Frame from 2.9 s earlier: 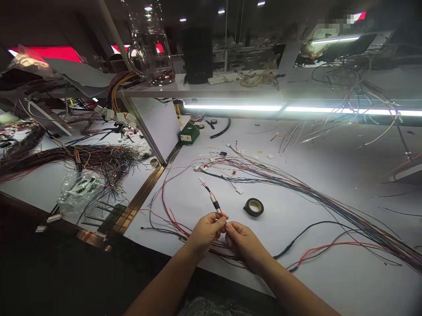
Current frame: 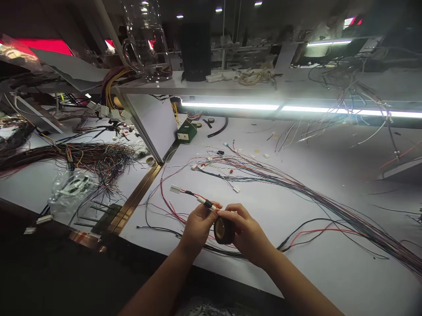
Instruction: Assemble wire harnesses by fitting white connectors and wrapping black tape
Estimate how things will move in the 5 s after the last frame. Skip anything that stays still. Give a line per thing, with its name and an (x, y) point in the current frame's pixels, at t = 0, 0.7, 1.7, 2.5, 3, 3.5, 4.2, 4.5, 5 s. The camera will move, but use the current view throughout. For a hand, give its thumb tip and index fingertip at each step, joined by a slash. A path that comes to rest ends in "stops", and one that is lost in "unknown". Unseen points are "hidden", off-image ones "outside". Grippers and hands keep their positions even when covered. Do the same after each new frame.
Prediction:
black tape roll: (224, 230) (217, 229) (239, 214) (245, 214) (223, 231) (230, 229) (232, 230) (235, 236) (250, 226)
red and black wire harness with white connector: (217, 210) (215, 206) (220, 212) (219, 208) (219, 206) (213, 207) (233, 211) (230, 210) (216, 207)
left hand: (218, 210)/(219, 206) (213, 204)/(212, 200) (222, 214)/(227, 215) (219, 205)/(224, 208) (219, 199)/(221, 198) (221, 207)/(229, 213) (243, 217)/(252, 215) (240, 214)/(248, 215) (224, 209)/(230, 214)
right hand: (230, 228)/(219, 215) (229, 225)/(224, 209) (239, 214)/(237, 207) (242, 217)/(238, 209) (233, 227)/(226, 215) (240, 225)/(234, 219) (241, 225)/(234, 213) (241, 230)/(236, 215) (249, 225)/(245, 216)

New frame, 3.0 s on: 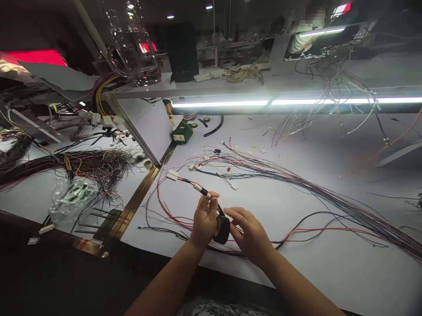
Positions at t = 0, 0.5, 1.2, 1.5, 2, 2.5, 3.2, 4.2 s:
black tape roll: (222, 229) (228, 227) (230, 228) (234, 234) (248, 223) (233, 235) (245, 216) hidden
red and black wire harness with white connector: (216, 205) (211, 207) (230, 209) (228, 208) (213, 207) (226, 214) (215, 206) (218, 212)
left hand: (215, 198)/(218, 197) (218, 206)/(227, 211) (239, 214)/(248, 212) (237, 211)/(245, 212) (221, 207)/(228, 212) (240, 221)/(246, 226) (222, 205)/(227, 211) (233, 220)/(229, 220)
right hand: (231, 225)/(223, 214) (237, 222)/(231, 217) (238, 222)/(232, 211) (240, 227)/(234, 213) (247, 222)/(242, 213) (229, 229)/(221, 220) (244, 217)/(246, 210) (231, 233)/(230, 242)

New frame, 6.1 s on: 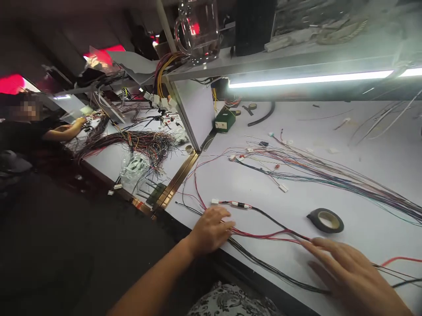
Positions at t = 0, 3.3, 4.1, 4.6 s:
red and black wire harness with white connector: (267, 216) (267, 206) (276, 208) (270, 205)
left hand: (232, 233)/(236, 225) (215, 240)/(220, 239) (244, 230)/(248, 238) (173, 203)/(182, 198)
right hand: (314, 265)/(303, 244) (291, 276)/(292, 284) (290, 248)/(287, 249) (280, 260)/(278, 252)

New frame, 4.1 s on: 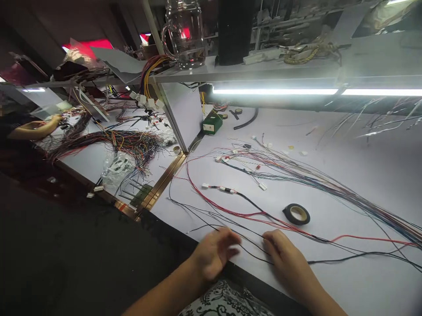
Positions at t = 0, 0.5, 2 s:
left hand: (225, 226)/(228, 234) (157, 203)/(166, 198) (232, 210)/(235, 217)
right hand: (265, 240)/(263, 242) (257, 253)/(256, 245) (271, 220)/(263, 214)

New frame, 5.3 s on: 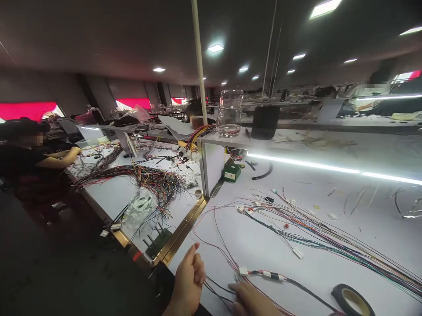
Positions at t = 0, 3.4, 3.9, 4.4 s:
yellow wire with small white connector: hidden outside (191, 259) (213, 310)
left hand: (194, 243)/(197, 245) outside (161, 247)/(168, 247) (198, 282)/(196, 282)
right hand: (236, 303)/(227, 282) (306, 313)/(291, 260) unknown

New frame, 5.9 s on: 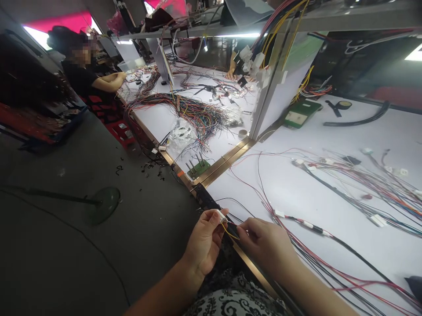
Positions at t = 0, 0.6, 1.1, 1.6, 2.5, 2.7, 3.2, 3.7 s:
red and black wire harness with white connector: (346, 247) (347, 248) (346, 246) (345, 247) (345, 245) (343, 245) (348, 245) (355, 248)
yellow wire with small white connector: (229, 233) (229, 225) (227, 242) (226, 234) (234, 230) (237, 234) (252, 227) (283, 223)
left hand: (218, 212)/(217, 213) (225, 220)/(224, 216) (218, 226)/(218, 221) (216, 218)/(216, 214) (228, 223)/(227, 218) (231, 222)/(231, 219) (251, 225)/(247, 216) (280, 206)/(276, 200)
right hand: (242, 228)/(244, 238) (236, 230)/(235, 237) (228, 216)/(229, 215) (235, 224)/(231, 225) (239, 232)/(235, 235) (244, 234)/(240, 238) (258, 229)/(255, 245) (294, 234)/(286, 239)

